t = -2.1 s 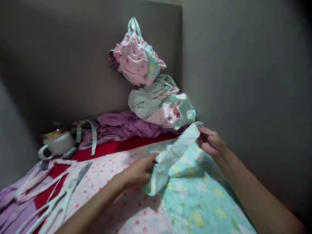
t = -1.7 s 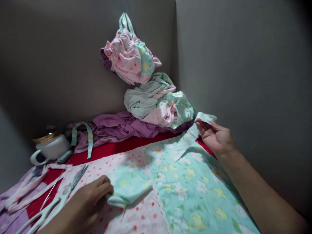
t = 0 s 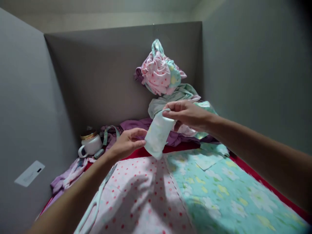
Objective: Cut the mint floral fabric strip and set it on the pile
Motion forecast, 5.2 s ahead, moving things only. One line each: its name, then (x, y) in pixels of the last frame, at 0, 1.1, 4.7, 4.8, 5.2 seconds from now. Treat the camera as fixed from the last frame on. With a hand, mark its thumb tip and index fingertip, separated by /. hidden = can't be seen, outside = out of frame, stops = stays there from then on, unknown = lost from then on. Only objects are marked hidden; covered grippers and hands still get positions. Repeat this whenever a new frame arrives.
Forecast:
long mint floral fabric strip: (158, 133) (173, 138) (160, 196) (166, 192) (164, 193)
left hand: (148, 143)/(150, 135) (150, 149)/(147, 152) unknown
right hand: (161, 115)/(165, 119) (190, 109)/(196, 111) (162, 207)/(164, 175) (172, 199)/(173, 173) (198, 200)/(189, 177)

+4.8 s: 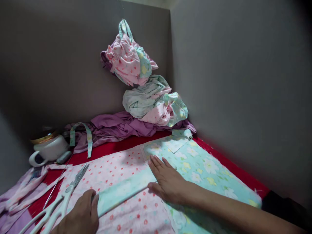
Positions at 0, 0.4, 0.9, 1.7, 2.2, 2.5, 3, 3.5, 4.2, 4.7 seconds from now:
long mint floral fabric strip: (139, 181) (138, 182) (141, 182) (140, 181) (139, 180) (139, 180) (139, 180) (139, 181) (135, 172) (123, 196)
right hand: (145, 186)/(147, 162) (167, 180)/(161, 162) (177, 171)/(166, 166) (175, 170)/(169, 165) (173, 167)/(167, 164) (174, 169)/(167, 164) (175, 168)/(167, 165) (175, 170)/(166, 167) (160, 131)/(158, 136) (122, 143)/(122, 140)

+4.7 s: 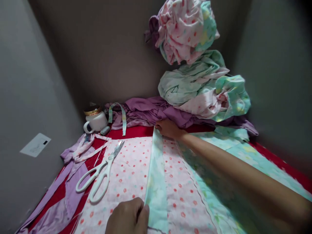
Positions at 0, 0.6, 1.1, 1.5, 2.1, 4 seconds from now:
long mint floral fabric strip: (157, 179) (158, 178) (160, 181) (159, 180) (160, 181) (165, 170)
left hand: (148, 205)/(138, 222) (150, 198)/(149, 230) (160, 209)/(160, 228) (164, 205)/(159, 226) (162, 211)/(159, 232) (108, 164)/(109, 163)
right hand: (154, 127)/(154, 125) (178, 196)/(174, 197) (158, 199)/(159, 210) (161, 201)/(157, 212) (162, 217)/(160, 218) (160, 199)/(167, 201)

